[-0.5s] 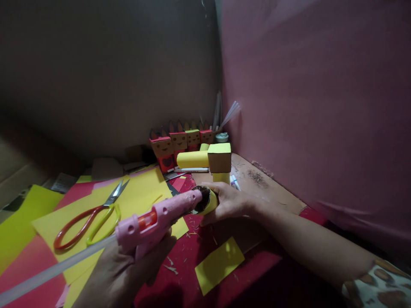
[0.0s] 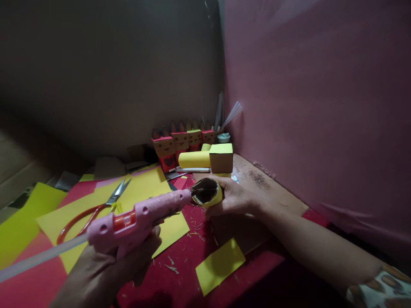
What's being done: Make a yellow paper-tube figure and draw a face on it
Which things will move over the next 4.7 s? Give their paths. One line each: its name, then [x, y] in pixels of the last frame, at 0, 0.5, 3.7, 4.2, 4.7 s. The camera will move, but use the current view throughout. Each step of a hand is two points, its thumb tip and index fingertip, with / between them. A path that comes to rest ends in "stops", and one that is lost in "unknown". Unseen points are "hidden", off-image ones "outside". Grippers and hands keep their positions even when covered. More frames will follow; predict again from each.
short yellow paper-covered cardboard tube: [209, 194] [210, 188] [210, 188] [211, 185] [317, 162]
pink hot glue gun: [144, 221] [137, 219] hidden hidden [192, 207]
right hand: [203, 221]/[196, 194] [203, 213]/[194, 181] [199, 207]/[195, 179] [200, 206]/[200, 181] [302, 181]/[282, 144]

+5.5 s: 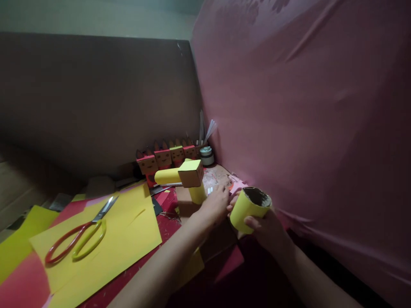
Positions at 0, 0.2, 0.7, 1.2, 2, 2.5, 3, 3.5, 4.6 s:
short yellow paper-covered cardboard tube: [249, 210] [239, 209] [186, 231] [153, 215] [157, 211] [178, 194] [178, 197] stops
yellow figure of cardboard box and tubes: [186, 175] [186, 175] [186, 175] [186, 178] [176, 181] [188, 174] [193, 177] stops
pink hot glue gun: [226, 192] [236, 188] stops
right hand: [240, 218]/[235, 204] [226, 225]/[227, 208] [180, 272]/[178, 212] [187, 192]/[199, 163] [184, 195]/[186, 177] [192, 186]/[194, 170] [197, 190]/[198, 173] stops

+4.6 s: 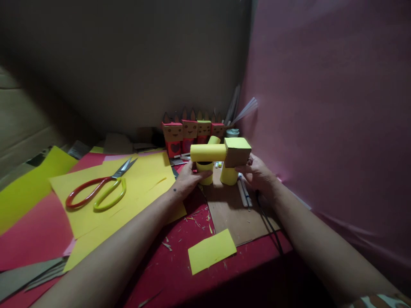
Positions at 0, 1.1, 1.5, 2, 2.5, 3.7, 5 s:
yellow figure of cardboard box and tubes: [228, 155] [230, 153] [213, 153] [209, 153] [227, 154] [227, 154] [230, 146]
left hand: [213, 171]/[207, 163] [213, 182]/[205, 168] [214, 181]/[207, 167] [214, 180]/[210, 164] [199, 161]/[198, 156] [199, 171]/[202, 162] [222, 165]/[205, 148]
right hand: [233, 169]/[235, 151] [239, 164]/[242, 141] [213, 163]/[203, 136] [214, 168]/[199, 148] [232, 158]/[251, 120] [225, 168]/[234, 151] [225, 166]/[226, 155]

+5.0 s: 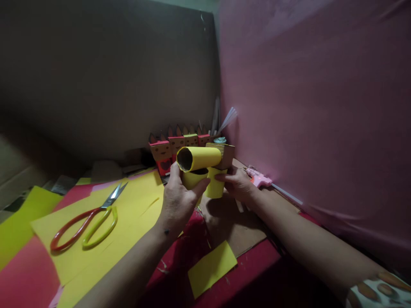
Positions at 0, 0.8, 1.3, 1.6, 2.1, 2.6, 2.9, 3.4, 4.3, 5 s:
short yellow paper-covered cardboard tube: [195, 180] [192, 179] [195, 186] [203, 195] [210, 196] [208, 197] [208, 195] [208, 196] [205, 196] [211, 194]
left hand: [209, 177]/[192, 163] [206, 177]/[183, 154] [207, 177]/[177, 152] [210, 179]/[185, 159] [217, 183]/[194, 167] [214, 185]/[195, 171] [215, 185]/[196, 171] [213, 189]/[195, 175] [216, 203]/[210, 180] [220, 204]/[215, 183]
right hand: [214, 177]/[214, 165] [213, 180]/[213, 165] [214, 182]/[213, 169] [215, 180]/[214, 166] [217, 174]/[219, 153] [211, 178]/[219, 147] [211, 177]/[217, 147] [211, 176]/[216, 147] [208, 186]/[193, 173] [219, 187]/[204, 170]

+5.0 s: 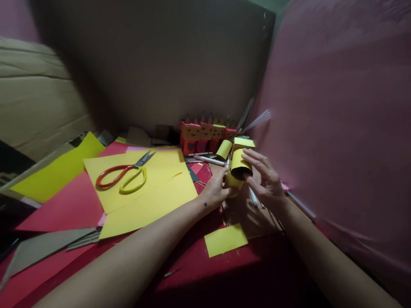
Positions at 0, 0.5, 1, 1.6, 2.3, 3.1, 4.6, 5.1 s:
left hand: [239, 191]/[237, 173] [238, 191]/[240, 174] [231, 181]/[232, 165] [241, 179]/[254, 163] [240, 178]/[246, 174] [230, 182]/[225, 175] [229, 187]/[224, 178] [228, 190]/[227, 185]
right hand: [246, 175]/[239, 156] [244, 176]/[241, 154] [248, 179]/[253, 166] [227, 186]/[230, 172] [226, 187]/[230, 177] [227, 189]/[231, 177] unknown

